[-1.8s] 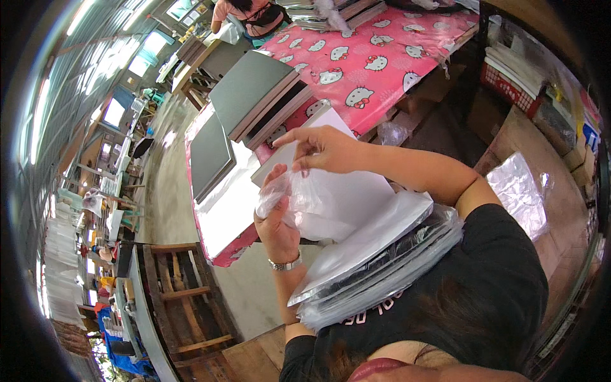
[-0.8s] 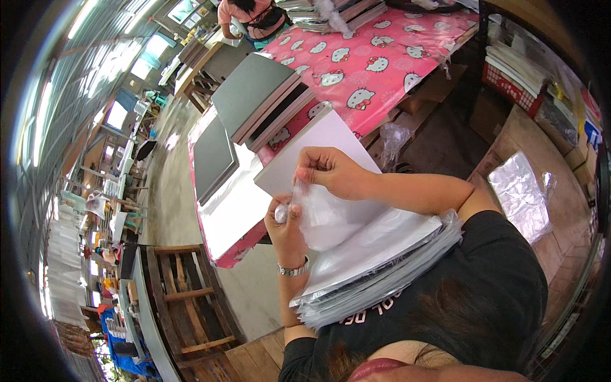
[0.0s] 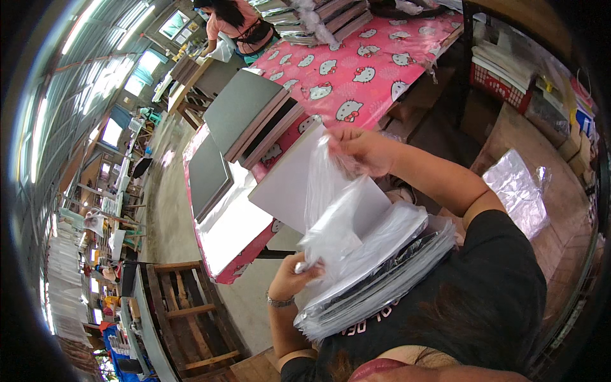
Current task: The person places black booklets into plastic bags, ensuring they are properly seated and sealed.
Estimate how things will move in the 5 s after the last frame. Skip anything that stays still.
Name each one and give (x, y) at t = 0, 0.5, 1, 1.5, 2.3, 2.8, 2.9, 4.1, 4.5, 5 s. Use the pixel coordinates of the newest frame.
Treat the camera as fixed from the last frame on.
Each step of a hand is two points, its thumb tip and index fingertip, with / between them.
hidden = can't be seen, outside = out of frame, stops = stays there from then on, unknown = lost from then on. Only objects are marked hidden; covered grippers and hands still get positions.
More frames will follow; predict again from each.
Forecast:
bunch of clear plastic bags: (313, 256) (269, 263) (298, 248) (283, 276) (305, 279) (287, 233) (288, 237) (291, 205) (282, 208) (285, 211)
white-faced booklet: (307, 186) (307, 186) (325, 196) (339, 215) (363, 254) stops
clear plastic bag: (329, 205) (323, 215) (316, 192) (325, 213) (364, 257) stops
left hand: (320, 271)/(316, 267) (268, 259)/(275, 245) (268, 228)/(249, 208) (265, 253)/(264, 245) (306, 256)/(309, 248) (275, 226)/(249, 193) (275, 225)/(247, 192) (271, 195)/(269, 187) (267, 193)/(255, 181) (292, 207)/(278, 196)
right hand: (334, 148)/(337, 159) (344, 161)/(334, 160) (348, 149)/(330, 137) (362, 162)/(357, 155) (373, 189)/(373, 182) (288, 211)/(267, 168) (290, 225)/(272, 193) (291, 188)/(296, 173) (280, 184)/(280, 173) (297, 187)/(306, 184)

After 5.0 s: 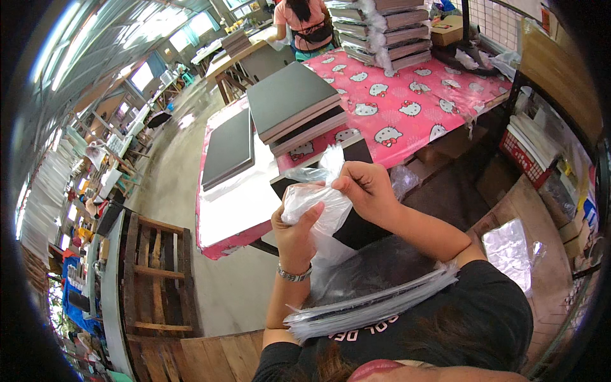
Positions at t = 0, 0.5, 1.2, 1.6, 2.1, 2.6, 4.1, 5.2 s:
bunch of clear plastic bags: (313, 205) (311, 219) (297, 241) (289, 251) (270, 275) (278, 278) hidden (306, 224)
black booklet: (348, 210) (348, 210) (348, 210) (348, 210) (348, 210) (348, 210) (340, 258) (374, 262)
clear plastic bag: hidden hidden (328, 252) (357, 225) (308, 246) (326, 227) (339, 260) (374, 263)
left hand: (322, 204)/(311, 188) (315, 213)/(306, 212) (278, 242)/(283, 256) (312, 274)/(316, 271) (249, 249)/(272, 249) (270, 257)/(282, 253) (309, 267)/(310, 264) (295, 207)/(281, 203)
right hand: (332, 186)/(340, 187) (334, 188)/(341, 197) (370, 226)/(368, 231) (380, 163)/(380, 174) (377, 214)/(370, 213) (385, 201)/(374, 200) (388, 220)/(387, 219) (310, 190)/(315, 191)

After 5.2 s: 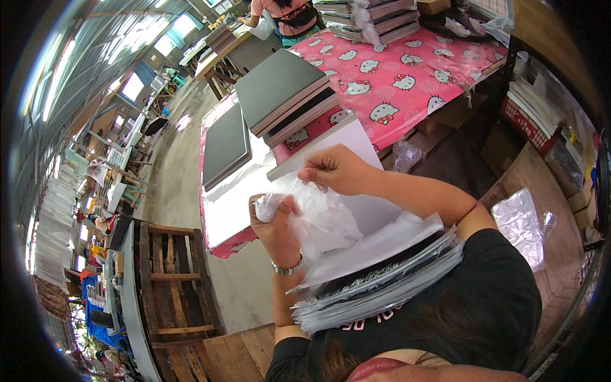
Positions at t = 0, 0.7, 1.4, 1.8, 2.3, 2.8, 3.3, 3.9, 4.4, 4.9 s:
bunch of clear plastic bags: (305, 215) (303, 251) (289, 243) (266, 190) (285, 245) hidden hidden (271, 256) (313, 216) (314, 211)
white-faced booklet: (344, 186) (344, 186) (344, 186) (337, 195) (348, 217) (372, 245) (376, 253) (362, 249) (375, 251) (375, 251)
clear plastic bag: hidden (346, 232) (354, 203) (325, 176) (348, 213) (371, 248) (376, 255) (364, 252) (375, 254) (375, 254)
left hand: (292, 199)/(278, 196) (281, 262)/(294, 259) (313, 247)/(319, 238) (276, 187)/(269, 178) (284, 230)/(288, 230) (332, 259)/(334, 260) (334, 252)/(336, 253) (247, 232)/(244, 219) (307, 203)/(299, 179) (304, 196)/(287, 186)
right hand: (305, 180)/(311, 180) (364, 187)/(368, 191) (373, 140)/(364, 133) (368, 132)/(354, 114) (399, 164)/(392, 160) (417, 203)/(415, 201) (397, 215)/(397, 214) (390, 234)/(368, 243) (325, 178)/(306, 160) (311, 161)/(311, 160)

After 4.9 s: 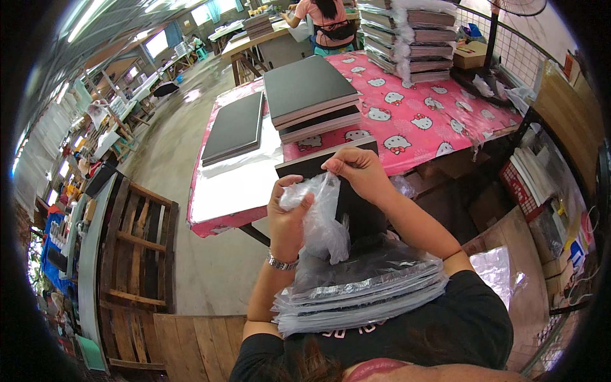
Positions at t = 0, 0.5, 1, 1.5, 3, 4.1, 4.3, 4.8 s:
bunch of clear plastic bags: (317, 212) (302, 210) (321, 215) (281, 236) (279, 251) (307, 224) (309, 201) (313, 210)
black booklet: (348, 202) (348, 202) (348, 202) (348, 202) (379, 218) (391, 247) stops
clear plastic bag: hidden hidden hidden (314, 248) (382, 211) (391, 249) stops
left hand: (312, 196)/(299, 181) (292, 189)/(278, 171) (302, 198)/(304, 193) (263, 249)/(276, 236) (263, 220)/(269, 220) (311, 217)/(313, 189) (315, 203)/(308, 171) (311, 195)/(296, 177)
right hand: (329, 164)/(328, 165) (320, 179)/(316, 171) (324, 177)/(323, 184) (380, 226)/(374, 223) (406, 198)/(395, 183) (337, 222)/(328, 192) (329, 190)/(316, 156) (325, 192)/(326, 195)

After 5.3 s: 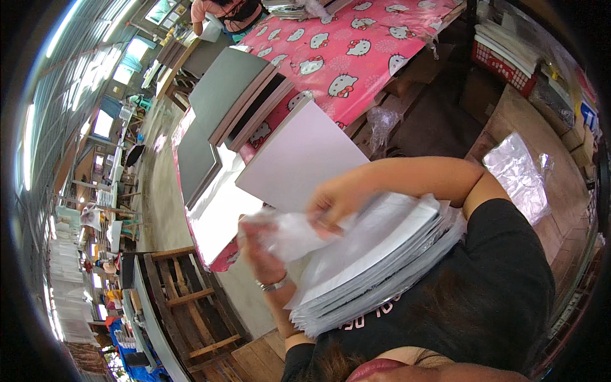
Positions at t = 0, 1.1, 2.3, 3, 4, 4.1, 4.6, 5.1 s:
bunch of clear plastic bags: (272, 234) (265, 249) hidden (276, 233) (276, 212) (277, 211) (277, 214) (312, 252)
white-faced booklet: (305, 164) (305, 164) (360, 236) (365, 239) stops
clear plastic bag: (298, 235) (317, 196) (360, 238) (366, 242) stops
left hand: (243, 225)/(260, 220) (249, 239)/(255, 221) (323, 245)/(323, 241) (275, 230)/(259, 202) (265, 192)/(257, 195) (269, 198)/(258, 200) (261, 200)/(240, 196) (278, 233)/(286, 238)
right hand: (322, 235)/(330, 232) (331, 134)/(324, 130) (390, 179)/(385, 182) (329, 206)/(307, 184) (272, 172)/(279, 172) (270, 164)/(277, 162) (275, 175)/(284, 177) (345, 199)/(336, 203)

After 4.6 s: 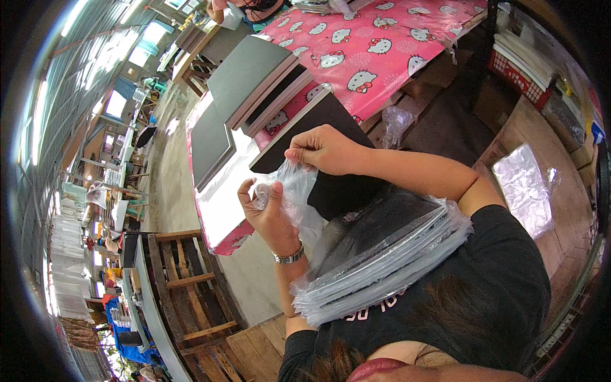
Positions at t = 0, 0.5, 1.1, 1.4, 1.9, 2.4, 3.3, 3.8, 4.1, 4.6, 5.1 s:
bunch of clear plastic bags: (289, 199) (319, 240) (282, 256) (274, 245) (281, 249) (277, 232) hidden hidden (289, 243) (294, 200) (302, 190)
black booklet: (327, 160) (327, 160) (327, 160) (327, 160) (327, 160) (329, 164) (340, 208) (345, 208) (354, 221) (357, 232) (357, 232)
clear plastic bag: hidden (330, 205) (307, 210) (309, 190) (311, 187) (309, 150) (337, 210) (345, 211) (353, 223) (357, 234) (357, 234)
left hand: (275, 184)/(254, 178) (288, 218)/(295, 224) (262, 242)/(266, 228) (232, 221)/(237, 206) (246, 220)/(248, 209) (245, 198)/(248, 186) (275, 244)/(279, 241) (326, 237)/(327, 233) (278, 226)/(279, 213) (291, 201)/(272, 172) (292, 175)/(289, 167)
right hand: (291, 161)/(299, 163) (358, 188)/(348, 192) (356, 140)/(355, 149) (370, 171)/(370, 172) (365, 162)/(355, 157) (349, 109)/(328, 94) (396, 162)/(378, 147) (405, 176)/(405, 178) (373, 198)/(363, 205) (307, 187)/(280, 160) (293, 164)/(299, 154)

